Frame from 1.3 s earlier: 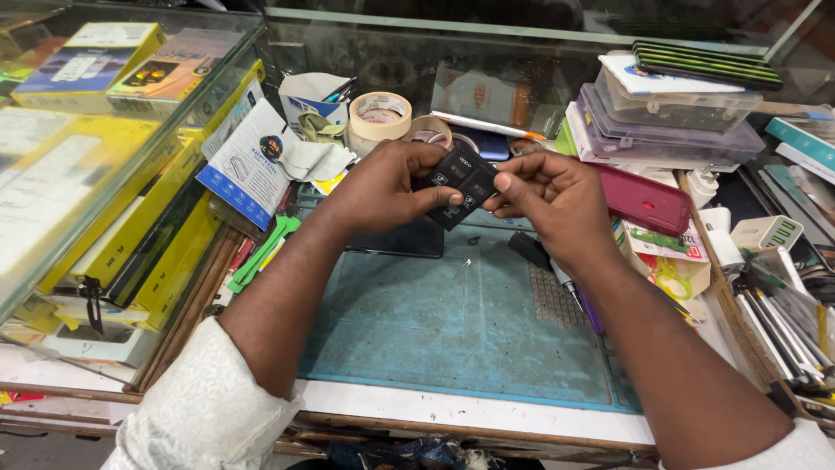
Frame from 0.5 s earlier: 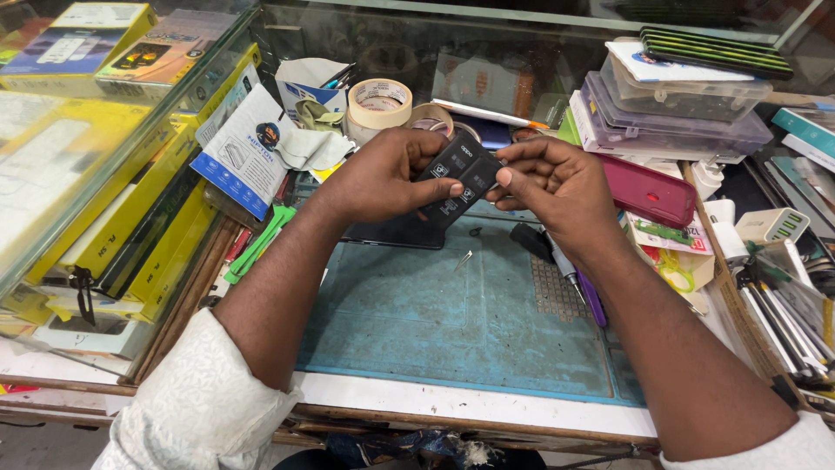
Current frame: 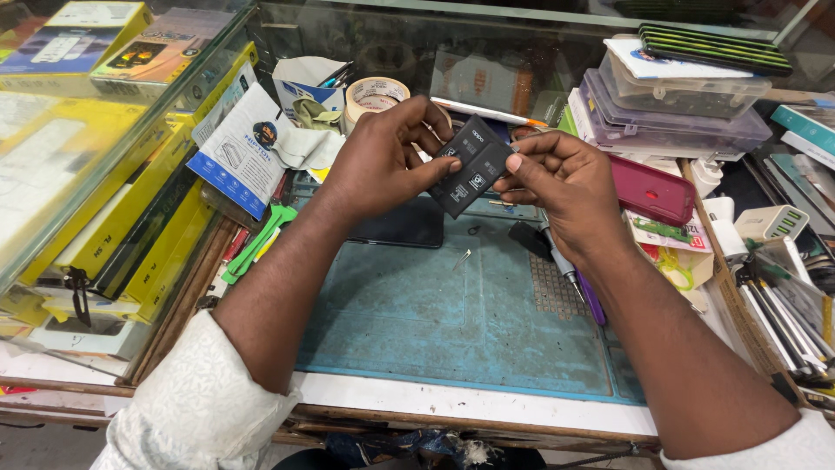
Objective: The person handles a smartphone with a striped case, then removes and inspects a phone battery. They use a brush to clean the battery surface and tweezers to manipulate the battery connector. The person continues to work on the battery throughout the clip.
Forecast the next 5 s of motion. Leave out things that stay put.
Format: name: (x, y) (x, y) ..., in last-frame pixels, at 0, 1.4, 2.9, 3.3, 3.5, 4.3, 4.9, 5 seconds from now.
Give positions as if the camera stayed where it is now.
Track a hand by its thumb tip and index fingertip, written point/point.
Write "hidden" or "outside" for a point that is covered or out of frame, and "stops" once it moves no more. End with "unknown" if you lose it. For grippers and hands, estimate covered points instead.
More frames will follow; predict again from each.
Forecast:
black phone battery: (468, 166) (477, 162) (506, 159) (491, 172) (479, 175) (469, 188) (484, 175) (485, 176)
left hand: (452, 165)/(443, 138) (454, 153)/(447, 145) (454, 150)/(460, 141) (457, 169)/(468, 162) (459, 178)/(456, 178) (464, 192)/(473, 183) (483, 192)/(480, 187) (483, 194)/(472, 191)
right hand: (515, 159)/(514, 150) (497, 166)/(503, 148) (513, 171)/(522, 171) (498, 182)/(512, 131) (492, 184)/(497, 138) (481, 190)/(499, 163) (501, 173)/(507, 169) (501, 176)/(509, 171)

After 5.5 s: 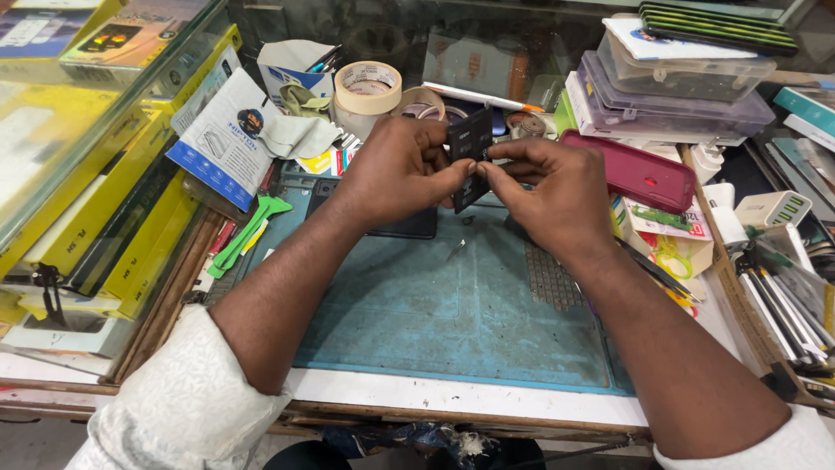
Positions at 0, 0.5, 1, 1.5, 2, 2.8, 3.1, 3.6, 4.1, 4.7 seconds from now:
black phone battery: (471, 159) (476, 163) (463, 149) (464, 147) (465, 145) (460, 150) (451, 139) (467, 158) (468, 158) (474, 158)
left hand: (468, 170)/(457, 173) (475, 176)/(464, 171) (456, 150)/(454, 151) (455, 148)/(455, 150) (456, 145)/(455, 147) (443, 146)/(458, 132) (441, 138)/(450, 130) (456, 157)/(465, 148) (452, 165)/(475, 151) (441, 161)/(479, 106)
right hand: (488, 167)/(494, 152) (495, 162)/(497, 163) (505, 145)/(508, 147) (513, 140)/(516, 142) (511, 140)/(515, 139) (516, 145)/(517, 141) (499, 154)/(494, 147) (488, 164)/(497, 140) (482, 178)/(496, 163) (490, 185)/(499, 168)

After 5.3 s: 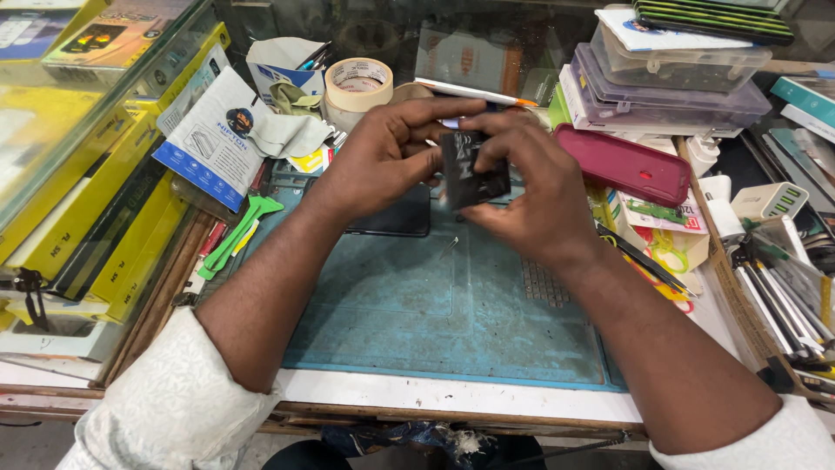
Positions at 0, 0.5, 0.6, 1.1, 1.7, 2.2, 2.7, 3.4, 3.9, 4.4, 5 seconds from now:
black phone battery: (475, 168) (474, 166) (473, 168) (462, 179) (457, 194) (456, 180) (442, 184) (449, 192) (442, 189) (440, 191) (441, 197)
left hand: (452, 156)/(477, 104) (458, 142)/(457, 128) (458, 139)/(455, 130) (451, 132)/(439, 143) (458, 142)/(444, 157) (461, 149)/(451, 149) (454, 146)/(467, 115) (454, 169)/(469, 178) (454, 155)/(466, 146) (453, 153)/(464, 150) (459, 164)/(467, 166)
right hand: (461, 191)/(490, 161) (472, 164)/(478, 149) (470, 166)/(476, 153) (466, 168)/(467, 156) (491, 153)/(488, 155) (491, 143)/(489, 144) (485, 158)/(479, 146) (477, 166)/(476, 163) (474, 167)/(473, 163) (474, 168)/(474, 163) (481, 164)/(478, 153)

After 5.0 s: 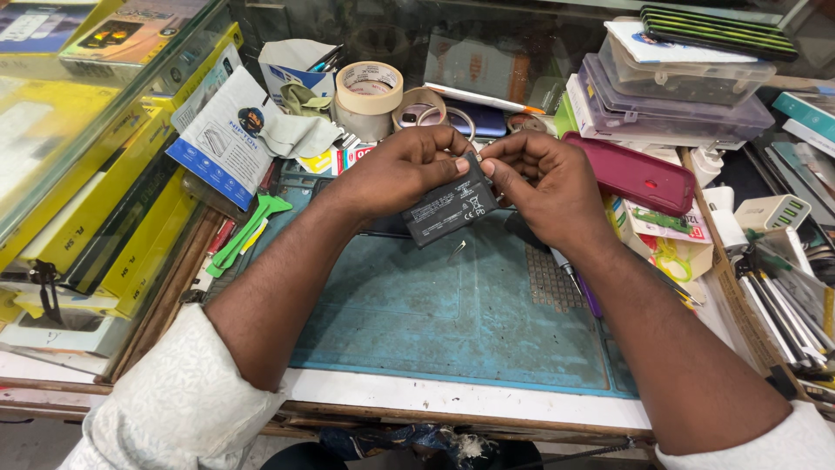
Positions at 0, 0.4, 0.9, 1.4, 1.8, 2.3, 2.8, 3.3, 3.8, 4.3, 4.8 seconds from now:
black phone battery: (449, 200) (445, 212) (445, 220) (436, 215) (425, 260) (416, 273) (411, 277) stops
purple toothbrush: (587, 291) (587, 291) (587, 291) (574, 244) (571, 201) (460, 254) (457, 255) (464, 236) (464, 241) (466, 252) (469, 236)
left hand: (468, 168)/(475, 170) (471, 182)/(471, 184) (471, 193)/(475, 186) (465, 192)/(468, 183) (458, 252)/(461, 246) (445, 272)/(456, 266) (434, 277)/(451, 272) (434, 278)/(454, 270) (434, 280)/(454, 268) stops
right hand: (489, 168)/(486, 157) (508, 156)/(509, 157) (635, 148)/(649, 145) (560, 229)/(585, 227) (567, 199)/(561, 194) (493, 275)/(496, 262) (498, 270)/(499, 257) (504, 251)/(507, 239) (507, 258)/(507, 247) (503, 257)/(505, 244) (507, 251)/(508, 238)

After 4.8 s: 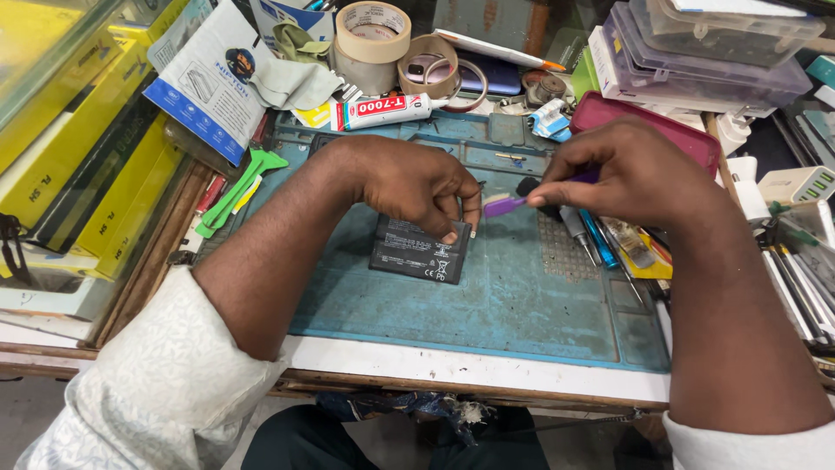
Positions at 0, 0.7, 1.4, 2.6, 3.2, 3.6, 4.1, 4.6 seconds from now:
black phone battery: (420, 247) (420, 245) (420, 250) (418, 246) (417, 249) (416, 249) (462, 163) (502, 139)
purple toothbrush: (545, 192) (547, 187) (544, 190) (528, 209) (522, 223) (527, 205) (525, 215) (543, 232)
left hand: (445, 248)/(464, 230) (444, 247)/(467, 230) (444, 250)/(471, 238) (446, 247)/(463, 237) (443, 247)/(465, 231) (441, 247)/(463, 230) (477, 147)/(488, 130) (506, 101)/(514, 78)
right hand: (528, 218)/(528, 205) (529, 215)/(529, 201) (528, 218)/(530, 201) (525, 221)/(533, 202) (523, 233)/(525, 215) (526, 224)/(531, 208) (519, 221)/(517, 203) (551, 128)/(544, 149)

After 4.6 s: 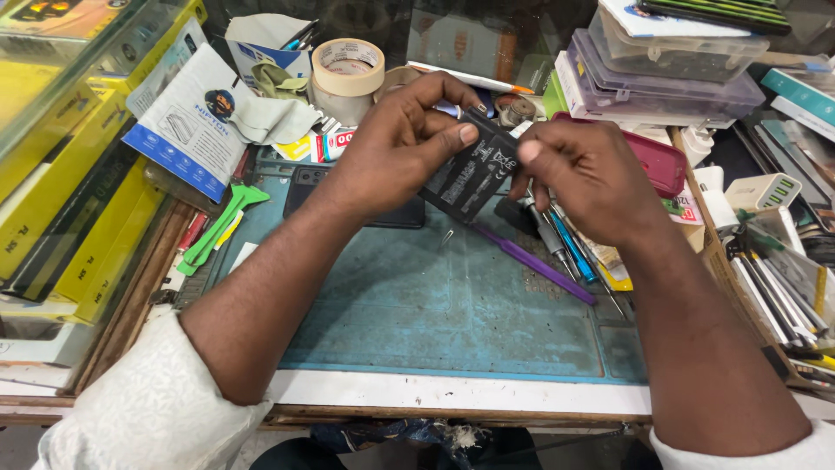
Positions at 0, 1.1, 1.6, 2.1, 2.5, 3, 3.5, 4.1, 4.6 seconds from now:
black phone battery: (472, 167) (420, 119) (434, 139) (435, 140) (436, 138) (436, 144) (435, 143) (438, 142) (461, 162)
grey precision screwdriver: (549, 235) (549, 235) (549, 235) (549, 235) (549, 235) (549, 235) (549, 235) (535, 200) (595, 88)
left hand: (473, 132)/(480, 109) (414, 82)/(413, 84) (437, 105)/(427, 99) (437, 106)/(426, 101) (439, 104)/(427, 100) (438, 112)/(424, 106) (437, 113)/(423, 110) (439, 110)/(423, 108) (461, 117)/(457, 119)
right hand: (519, 155)/(515, 174) (528, 182)/(530, 171) (550, 205)/(560, 199) (549, 206)/(552, 203) (512, 192)/(509, 179) (505, 186)/(507, 178) (526, 188)/(529, 177) (522, 188)/(533, 185) (561, 103)/(575, 68)

